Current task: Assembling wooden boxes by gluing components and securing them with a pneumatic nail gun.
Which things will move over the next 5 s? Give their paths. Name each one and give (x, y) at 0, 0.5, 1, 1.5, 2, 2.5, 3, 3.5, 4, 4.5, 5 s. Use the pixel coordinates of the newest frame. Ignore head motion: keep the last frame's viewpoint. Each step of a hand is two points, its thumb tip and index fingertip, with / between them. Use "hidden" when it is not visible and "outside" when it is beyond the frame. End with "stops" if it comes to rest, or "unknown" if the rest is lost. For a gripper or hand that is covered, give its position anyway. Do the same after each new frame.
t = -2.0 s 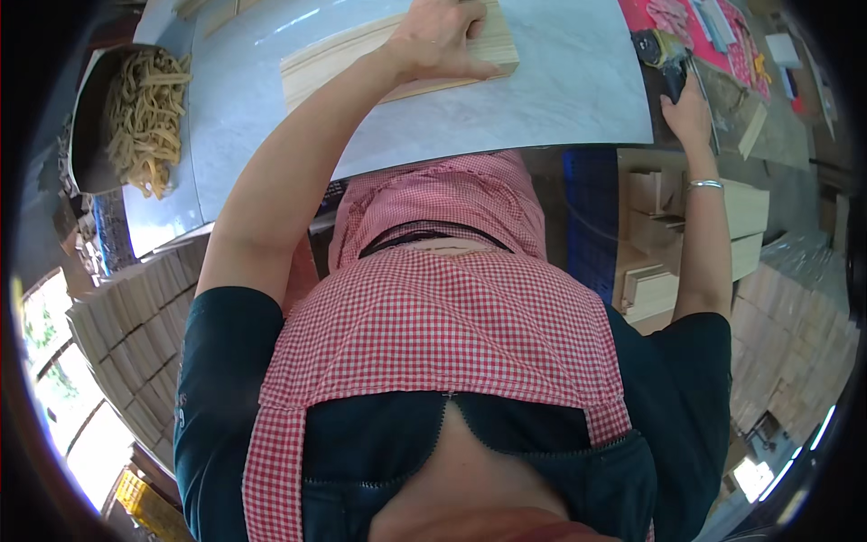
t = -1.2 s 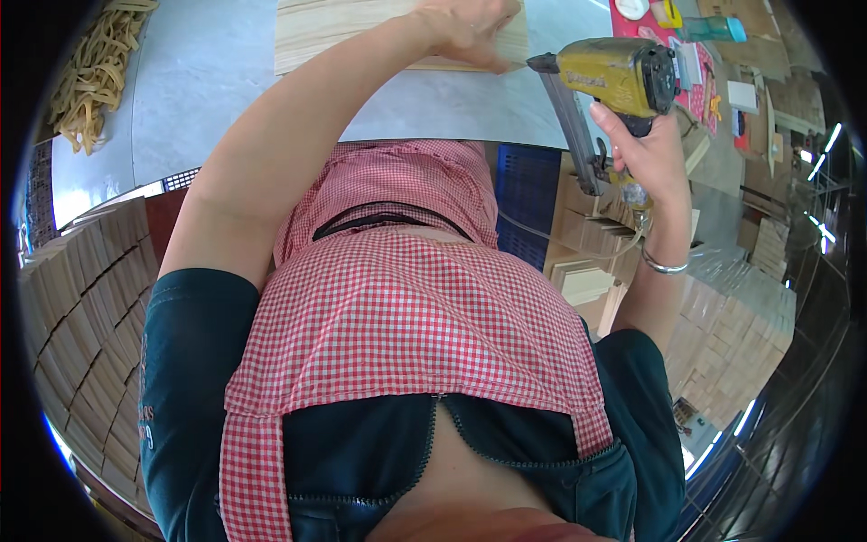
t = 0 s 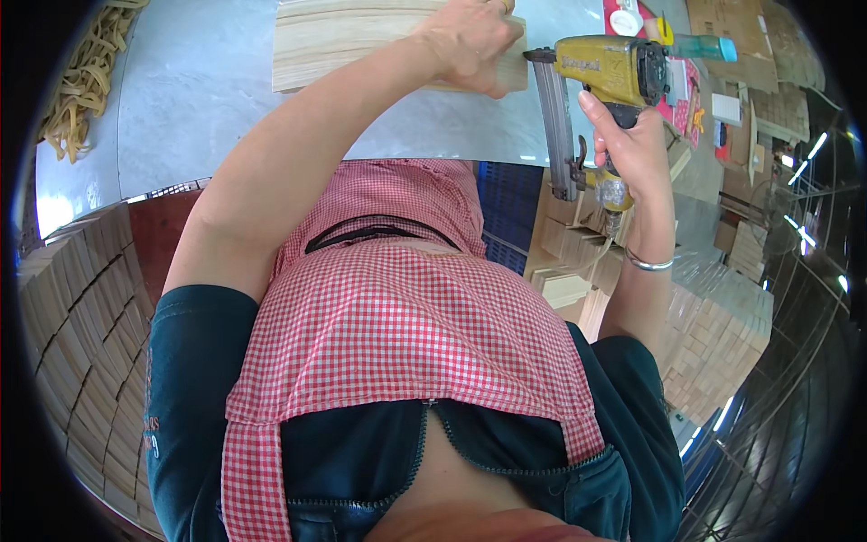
yellow pneumatic nail gun: (606, 88) (607, 89) (610, 46) (604, 36) (612, 87) (574, 86) (569, 98) (538, 79) (540, 70) (505, 13) outside
wooden box with bottom panel: (397, 43) (401, 44) (396, 46) (396, 45) (393, 49) (434, 36) (437, 36) (419, 31) (454, 11) (417, 21) (448, 17)
left hand: (501, 70)/(501, 37) (498, 76)/(499, 40) (487, 70)/(497, 29) (488, 79)/(502, 33) (317, 90)/(315, 24) (354, 80)/(344, 33) (359, 85)/(344, 33) (347, 92)/(340, 33) (395, 78)/(400, 12) (376, 65)/outside (330, 72)/(284, 34)
right hand: (582, 97)/(587, 115) (579, 99)/(584, 122) (588, 56)/(598, 84) (579, 54)/(594, 83) (593, 100)/(598, 117) (549, 110)/(556, 119) (538, 114)/(543, 134) (512, 100)/(525, 116) (510, 104)/(522, 113) (483, 52)/(504, 59) (485, 28)/(500, 33)

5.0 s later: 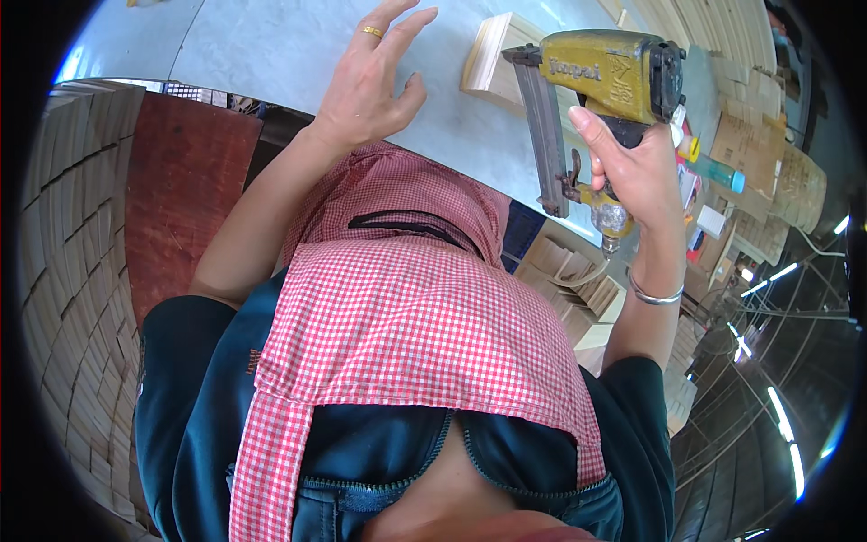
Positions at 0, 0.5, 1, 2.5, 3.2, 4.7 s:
yellow pneumatic nail gun: (604, 92) (637, 63) (640, 49) (696, 120) (642, 208) hidden
wooden box with bottom panel: (522, 70) (522, 70) (522, 70) (557, 89) (496, 4) outside
left hand: (423, 72)/(419, 21) (409, 72)/(436, 18) (402, 68)/(426, 20) (533, 99)/(547, 70) outside (401, 69)/(416, 49)
right hand: (576, 111)/(578, 115) (608, 76)/(611, 92) (608, 61)/(616, 82) (638, 110)/(637, 126) (620, 219)/(637, 217) (502, 89)/(487, 84)

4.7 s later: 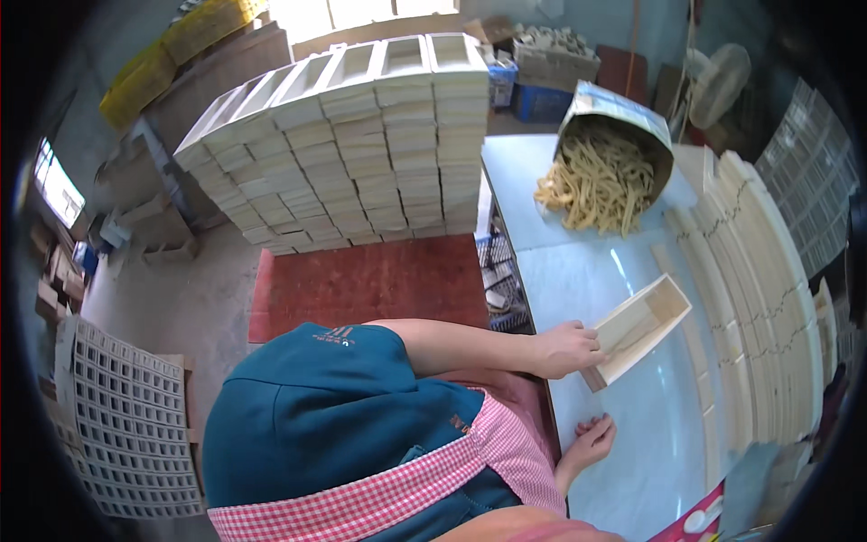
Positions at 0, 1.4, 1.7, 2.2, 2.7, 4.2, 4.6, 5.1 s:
wooden box with bottom panel: (633, 332) (445, 64) hidden hidden hidden hidden hidden hidden
grooved wooden strip that folds into a frame: (696, 355) (696, 355) (695, 377) (690, 375) (672, 411) (624, 393) (625, 390) (632, 388)
left hand: (576, 363)/(589, 359) (447, 76)/(452, 51) (512, 251)/(530, 228) (622, 284)/(655, 278) (619, 296)/(619, 298) (609, 355)/(627, 345) (608, 366)/(618, 359) (581, 352)/(627, 329)
right hand: (606, 420)/(600, 416) (610, 418)/(624, 411) (698, 447)/(714, 436) (698, 485)/(704, 480) (664, 515)/(669, 517) (599, 397)/(610, 402) (602, 394)/(613, 398) (610, 403)/(629, 395)

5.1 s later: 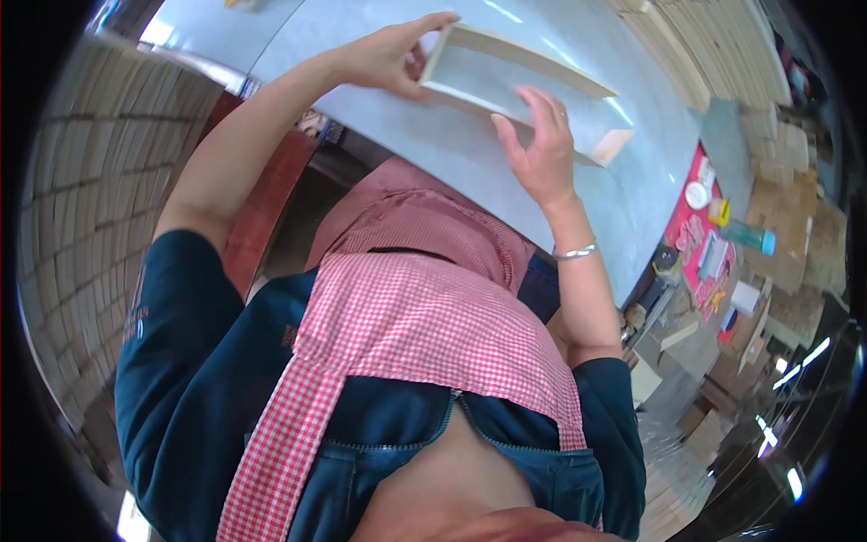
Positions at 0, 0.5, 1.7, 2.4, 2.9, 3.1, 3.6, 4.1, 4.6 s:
grooved wooden strip that folds into a frame: (522, 89) (529, 92) (533, 91) (518, 107) (510, 121) (523, 129) stops
left hand: (421, 87)/(457, 24) (408, 103)/(448, 26) (398, 108)/(439, 21) (402, 109)/(436, 30) (404, 105)/(430, 31) (399, 108)/(438, 36) (387, 113)/(431, 43) (384, 116)/(431, 43) (405, 113)/(444, 36)
right hand: (506, 121)/(523, 100) (577, 159)/(615, 115) (576, 153)/(612, 88) (563, 195)/(601, 136) (546, 224)/(586, 163) (548, 223)/(593, 166) (565, 224)/(603, 156) (567, 217)/(600, 152) (572, 216)/(605, 153)

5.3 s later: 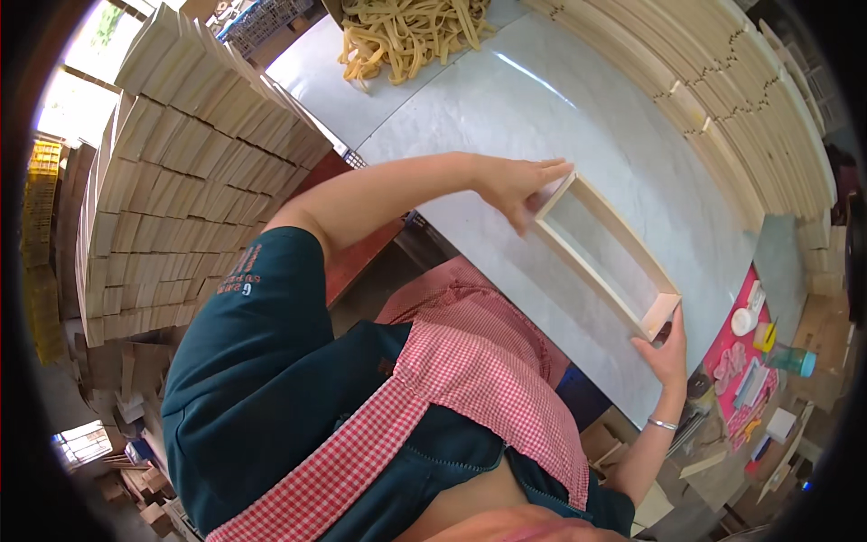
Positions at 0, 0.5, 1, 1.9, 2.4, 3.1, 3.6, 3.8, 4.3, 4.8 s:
grooved wooden strip that folds into a frame: (607, 253) (616, 263) (616, 263) (616, 263) (613, 265) (610, 259) (611, 263) (600, 260) (585, 253) (583, 265)
tan rubber band: hidden hidden (608, 279) (622, 242) (589, 281) (592, 277) (629, 254) (626, 241) (566, 272) (566, 282)
left hand: (518, 221)/(564, 171) (478, 46)/(478, 45) (603, 255)/(603, 252) (503, 221)/(544, 175) (510, 222)/(517, 205) (522, 196)/(537, 192) (532, 155)/(535, 169) (542, 149)/(543, 170) (546, 156)/(536, 162) (521, 185)/(524, 181)
right hand: (638, 345)/(671, 298) (647, 372)/(676, 346) (565, 291)/(606, 259) (635, 351)/(668, 330) (626, 341)/(643, 355) (651, 321)/(649, 319) (685, 320)/(672, 325) (680, 299)/(663, 302) (669, 301)/(657, 308) (646, 297)/(641, 309)

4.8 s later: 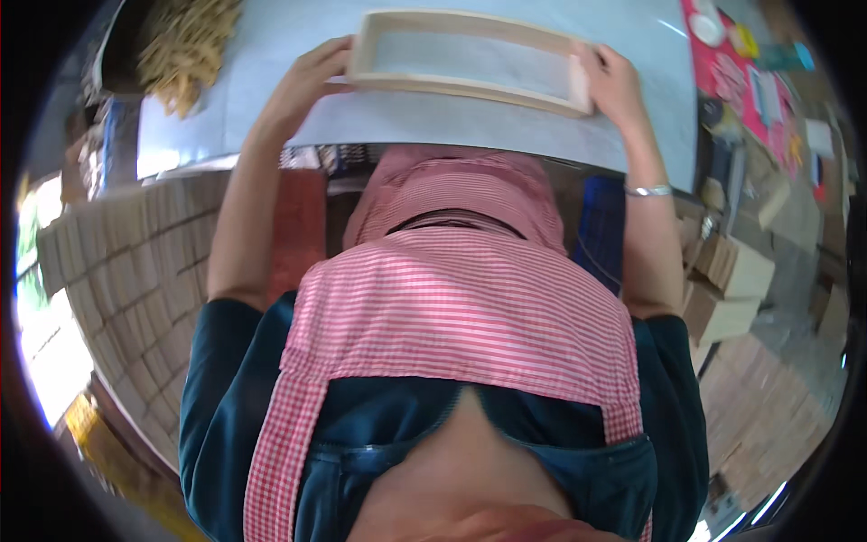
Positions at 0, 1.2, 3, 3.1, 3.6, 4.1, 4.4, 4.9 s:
grooved wooden strip that folds into a frame: (471, 62) (458, 59) (475, 59) (475, 59) (490, 60) (494, 60) (489, 55) (478, 55)
tan rubber band: (469, 89) (454, 98) (467, 94) (468, 93) (555, 112) (563, 113) (568, 114) (552, 107)
left hand: (351, 50)/(363, 46) (360, 63)/(356, 63) (364, 10)/(369, 17) (364, 10)/(370, 17) (543, 126)/(596, 65) (560, 125)/(585, 78) (533, 118)/(580, 73) (532, 113)/(573, 73)
right hand: (577, 52)/(587, 70) (531, 39)/(534, 11) (579, 46)/(578, 50) (579, 46)/(577, 49) (578, 132)/(587, 93) (561, 129)/(568, 108) (573, 125)/(571, 119) (554, 107)/(555, 112)

